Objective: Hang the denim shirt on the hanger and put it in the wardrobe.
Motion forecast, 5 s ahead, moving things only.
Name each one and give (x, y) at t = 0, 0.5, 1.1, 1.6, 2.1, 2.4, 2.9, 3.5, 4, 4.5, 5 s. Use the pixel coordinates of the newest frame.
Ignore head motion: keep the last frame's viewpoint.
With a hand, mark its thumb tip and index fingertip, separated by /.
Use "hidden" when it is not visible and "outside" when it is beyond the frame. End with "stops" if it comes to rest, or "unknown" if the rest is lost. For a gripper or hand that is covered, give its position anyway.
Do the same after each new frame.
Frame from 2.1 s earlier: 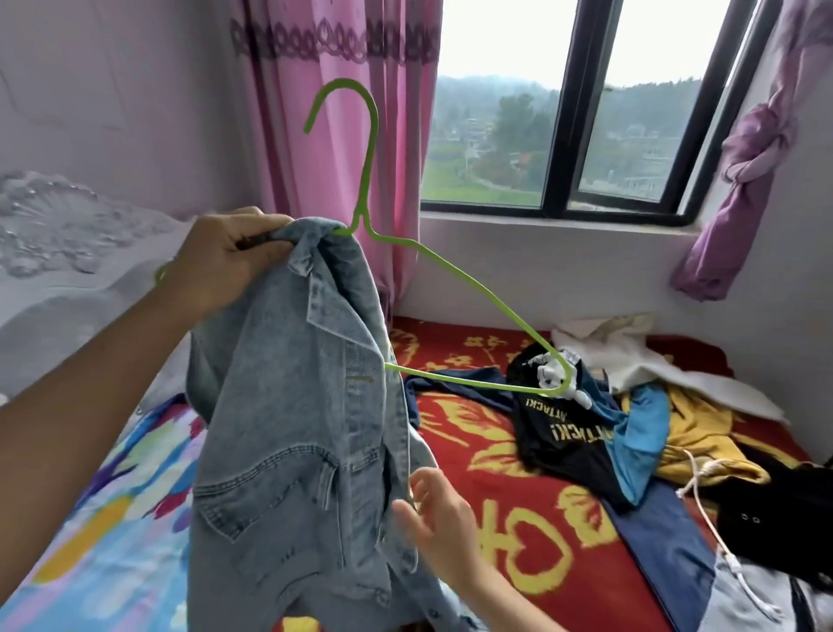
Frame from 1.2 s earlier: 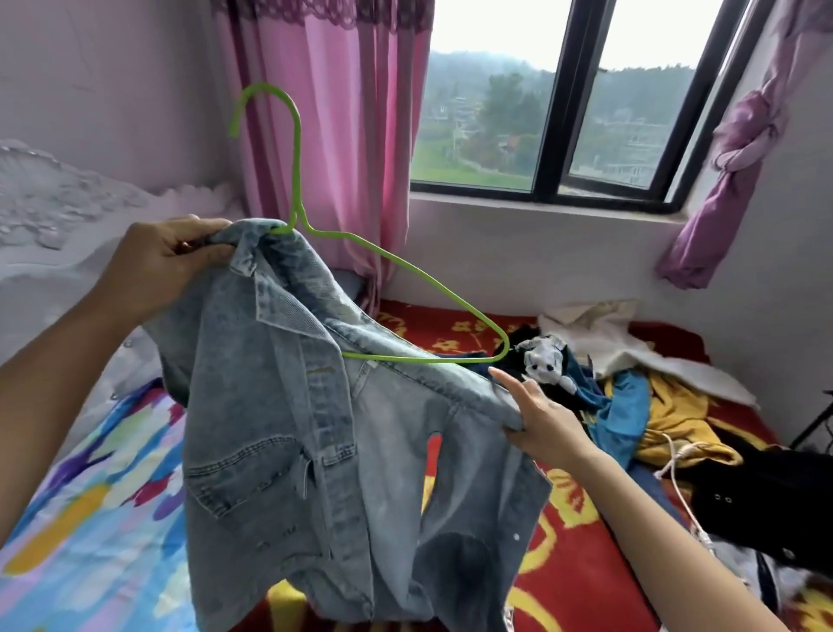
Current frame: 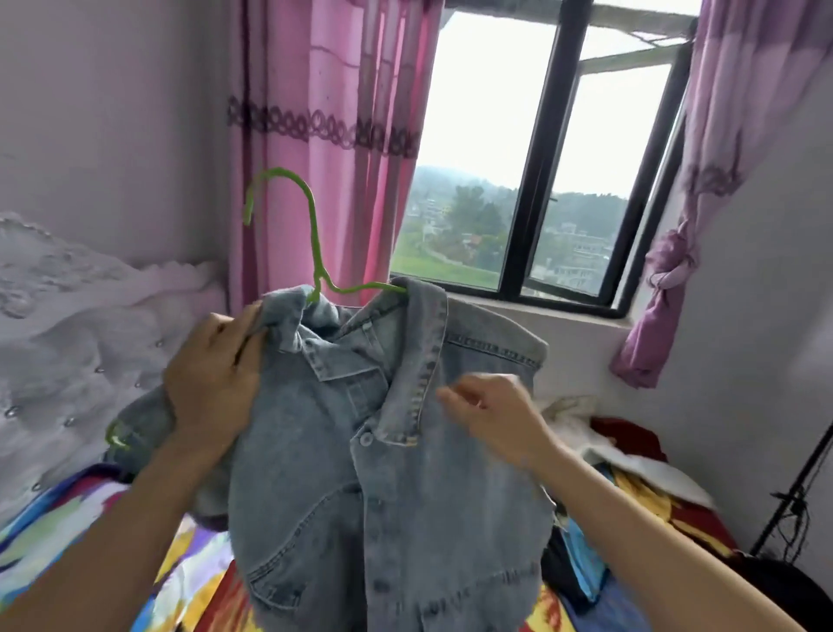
light blue sleeveless denim shirt: (371, 456) (370, 459) outside hidden hidden hidden hidden hidden hidden hidden hidden
lime green hanger: (323, 287) (360, 281) (155, 559) hidden hidden hidden hidden hidden hidden hidden hidden
left hand: (254, 326)/(253, 308) (237, 329)/(268, 293) unknown
right hand: (431, 384)/(450, 404) (470, 328)/(494, 351) (381, 499)/(400, 503) unknown

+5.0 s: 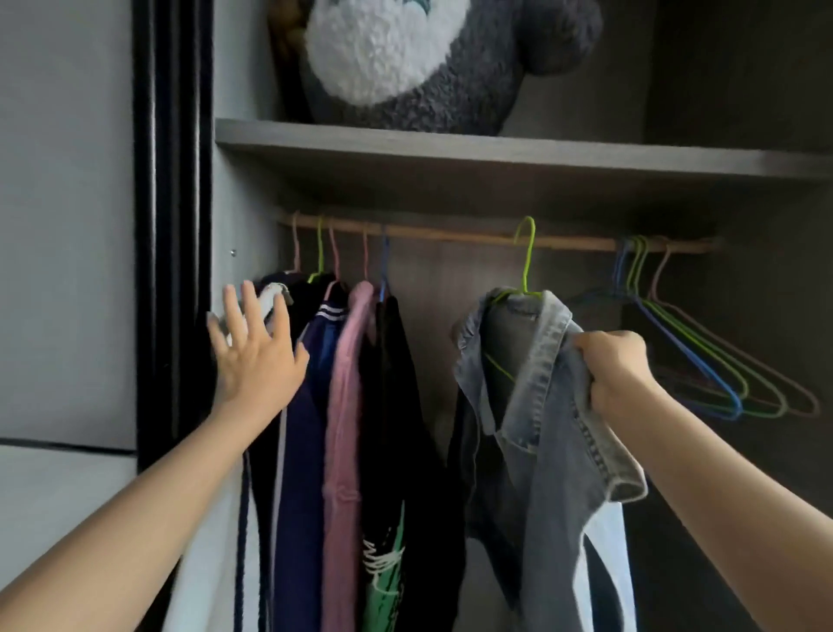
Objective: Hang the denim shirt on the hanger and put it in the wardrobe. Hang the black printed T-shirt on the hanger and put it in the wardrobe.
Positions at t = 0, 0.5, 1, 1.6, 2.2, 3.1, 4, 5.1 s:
light blue sleeveless denim shirt: (544, 463) (430, 417) (436, 413) (401, 421) stops
lime green hanger: (525, 292) (427, 263) (414, 268) (410, 274) stops
blue hanger: (644, 332) (644, 332) (644, 332) (644, 332) (628, 322) (590, 300) (586, 318) (703, 401)
thin purple hanger: hidden hidden hidden (605, 327) (605, 327) (568, 320) (565, 321) (561, 321)
left hand: (292, 359)/(270, 305) (267, 375)/(244, 313) (264, 376)/(243, 316) (337, 353)/(313, 318) (498, 424)/(488, 399) (489, 479)/(490, 437) (572, 376)/(561, 371) (581, 409)/(557, 399)
right hand: (566, 344)/(565, 344) (445, 288)/(458, 300) (425, 279)/(437, 296) (448, 305)/(465, 324) (722, 392)/(725, 375) (656, 325)/(656, 334) (659, 351)/(659, 366) outside

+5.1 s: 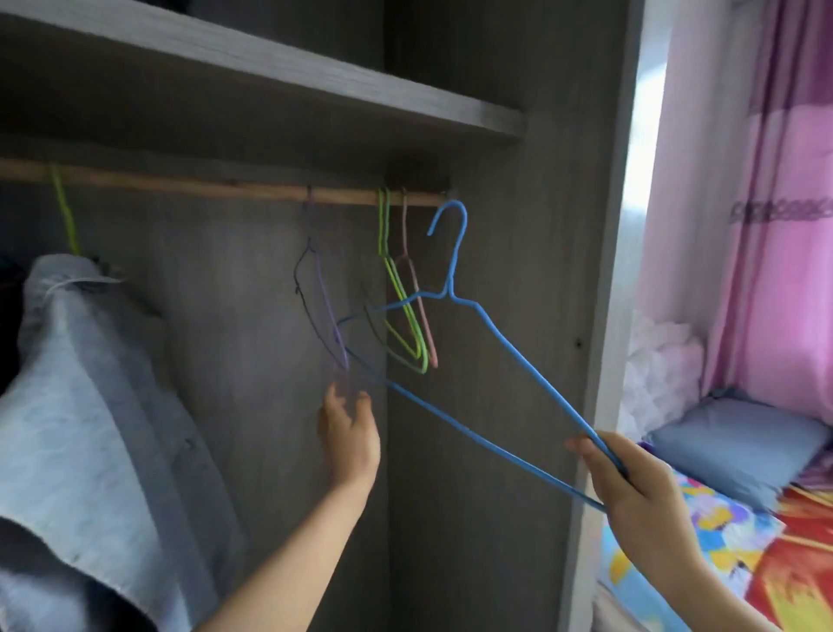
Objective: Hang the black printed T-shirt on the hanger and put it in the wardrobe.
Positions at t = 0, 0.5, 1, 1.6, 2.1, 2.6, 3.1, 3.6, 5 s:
blue hanger: (462, 352) (615, 531) outside outside outside stops
thin purple hanger: (319, 300) (338, 332) hidden hidden hidden hidden hidden hidden hidden
left hand: (357, 394)/(333, 386) (520, 562)/(463, 544) outside outside outside outside outside outside outside
right hand: (574, 441)/(565, 460) outside unknown

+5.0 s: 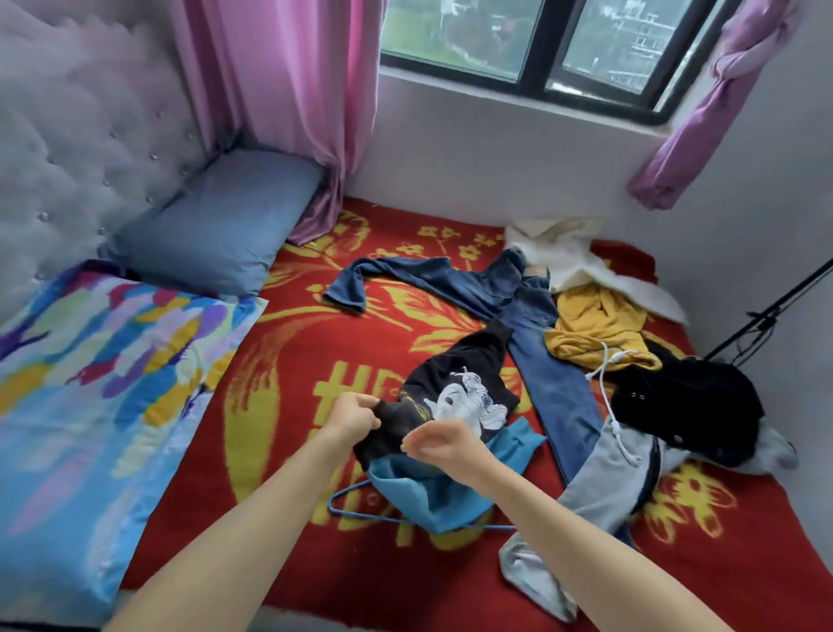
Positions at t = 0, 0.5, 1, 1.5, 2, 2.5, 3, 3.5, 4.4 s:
blue hanger: (391, 516) (391, 516) (391, 516) (391, 516) (391, 516) (391, 516) (433, 505) (434, 545) (500, 407)
black and teal printed T-shirt: (449, 424) (428, 473) (402, 443) (407, 437) (376, 259) (331, 404) (335, 424) (336, 433) (332, 434)
left hand: (371, 430)/(384, 415) (356, 464)/(397, 467) (306, 400)/(338, 387) (324, 360)/(341, 354) (221, 38)/(239, 31) (292, 404)/(301, 390) (316, 518)/(325, 512) (308, 524)/(316, 513) (312, 470)/(309, 473)
right hand: (412, 455)/(401, 451) (406, 483)/(375, 472) (415, 420)/(419, 407) (474, 408)/(465, 392) (469, 96)/(476, 72) (401, 379)/(392, 356) (469, 476)/(470, 480) (457, 497)/(456, 502) (490, 391)/(480, 381)

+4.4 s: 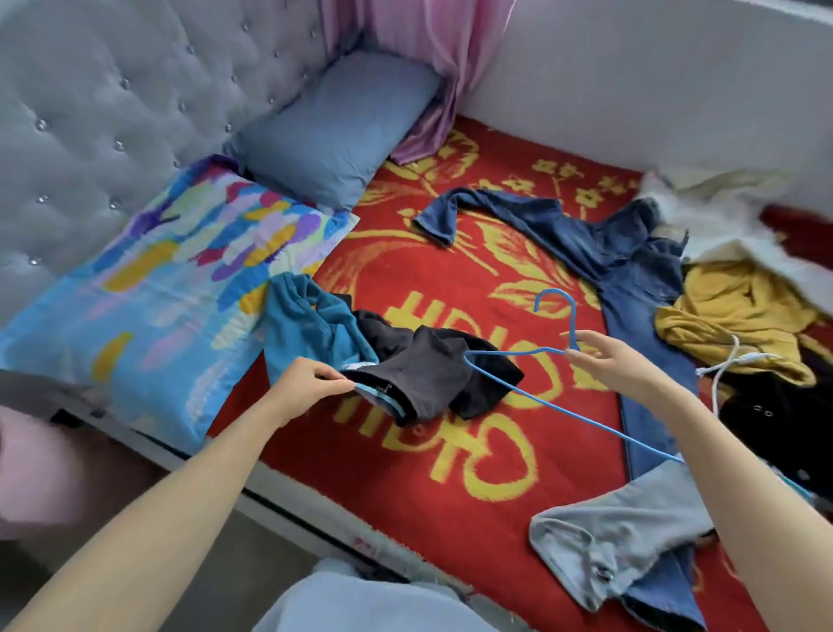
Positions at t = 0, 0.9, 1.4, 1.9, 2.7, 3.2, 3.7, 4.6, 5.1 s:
blue hanger: (573, 378) (475, 334) (512, 302) (530, 89) hidden hidden hidden hidden hidden
black and teal printed T-shirt: (384, 358) (383, 353) (379, 335) (346, 292) (387, 283) (443, 302) (435, 268) hidden hidden
left hand: (353, 387)/(350, 390) (336, 294)/(365, 281) (446, 229)/(435, 222) (396, 52)/(402, 35) outside (315, 18)/outside outside unknown
right hand: (562, 358)/(553, 344) (482, 305)/(488, 314) (539, 248)/(524, 277) (525, 302)/(501, 290) (708, 254)/(742, 260) (749, 29)/outside outside unknown

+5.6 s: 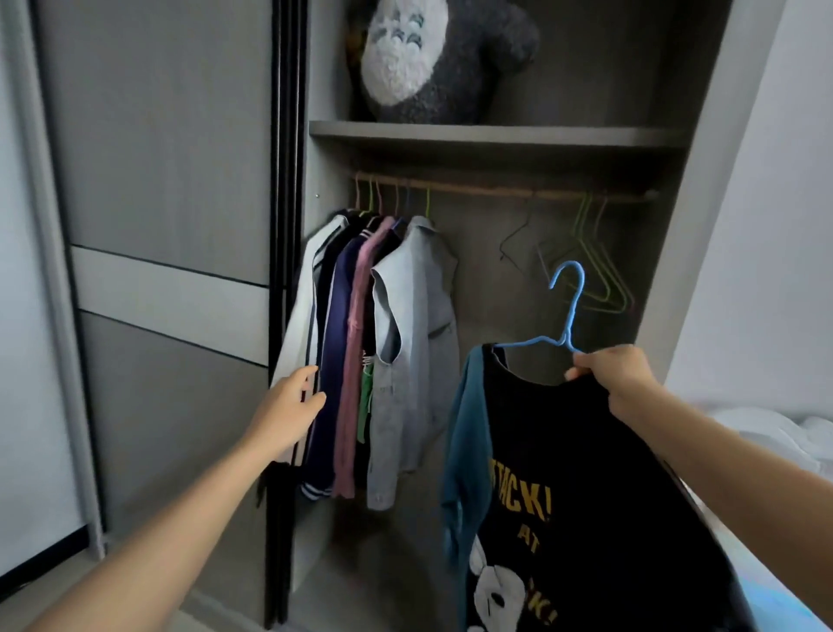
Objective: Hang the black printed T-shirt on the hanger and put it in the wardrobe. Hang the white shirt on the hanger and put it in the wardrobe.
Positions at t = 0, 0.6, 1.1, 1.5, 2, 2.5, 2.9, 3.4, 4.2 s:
blue hanger: (565, 347) (456, 207) (426, 204) (409, 202) (395, 205) (407, 207) (405, 216) stops
black and teal printed T-shirt: (566, 508) (433, 270) (401, 246) (376, 236) (362, 240) (365, 244) (361, 267) stops
thin purple hanger: (526, 248) (526, 248) (526, 248) (526, 248) (526, 248) (526, 248) (520, 240) (523, 222) (545, 340)
left hand: (320, 394)/(315, 366) (321, 267)/(313, 250) (310, 243)/(298, 221) (304, 251)/(296, 222) (311, 239)/(301, 224) (312, 240)/(300, 223) (387, 257)/(389, 244) (413, 287)/(419, 279) (441, 365)/(453, 308)
right hand: (575, 360)/(571, 371) (463, 213)/(456, 221) (442, 213)/(437, 221) (432, 219)/(425, 222) (414, 219)/(408, 224) (423, 214)/(423, 227) (509, 228)/(523, 224) (547, 245)/(542, 258) (598, 352)/(588, 362)

